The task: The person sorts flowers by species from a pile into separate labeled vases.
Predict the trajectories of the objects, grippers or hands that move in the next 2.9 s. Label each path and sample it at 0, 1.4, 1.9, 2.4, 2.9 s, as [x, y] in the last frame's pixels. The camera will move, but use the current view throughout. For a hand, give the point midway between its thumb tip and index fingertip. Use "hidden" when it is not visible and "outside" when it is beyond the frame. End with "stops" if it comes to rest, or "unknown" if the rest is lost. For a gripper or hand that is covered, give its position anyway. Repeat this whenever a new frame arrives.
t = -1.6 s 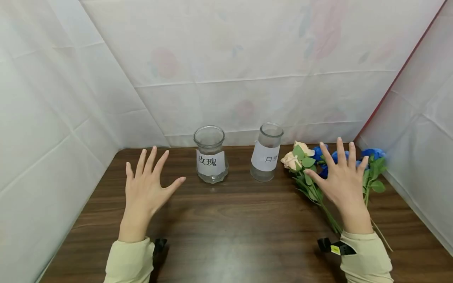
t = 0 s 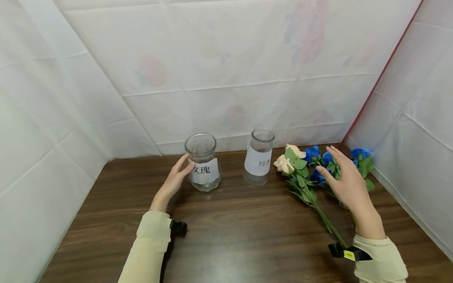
blue rose: [363, 170] [363, 170] [362, 175] [386, 159] [373, 138]
right hand: [318, 157] [357, 191] [359, 191] [375, 181] [343, 163]

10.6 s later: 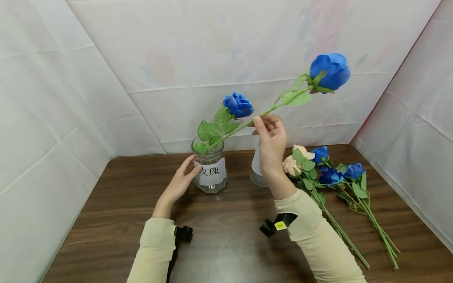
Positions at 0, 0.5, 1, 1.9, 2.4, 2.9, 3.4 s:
blue rose: [289, 99] [257, 114] [248, 121] [236, 134] stops
right hand: [252, 117] [225, 133] [221, 136] [256, 171] [308, 185] [354, 191] [366, 200]

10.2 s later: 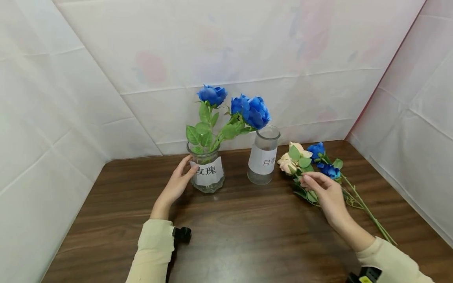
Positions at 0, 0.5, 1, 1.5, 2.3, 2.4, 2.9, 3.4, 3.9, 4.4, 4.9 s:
blue rose: [336, 166] [336, 166] [336, 166] [336, 166] [349, 152] [351, 150] [360, 140] [354, 121] [325, 122] [284, 126] [250, 115]
right hand: [297, 176] [334, 178] [350, 179] [350, 184] unknown

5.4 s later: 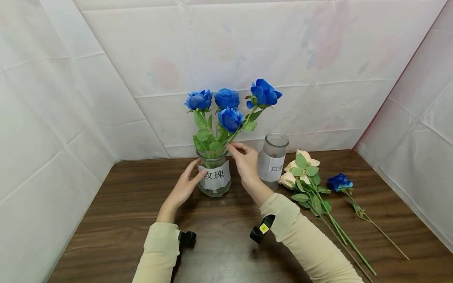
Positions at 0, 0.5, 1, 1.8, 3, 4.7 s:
blue rose: [249, 119] [256, 121] [257, 127] [250, 125] stops
right hand: [221, 144] [224, 142] [221, 144] [252, 180] [355, 193] unknown

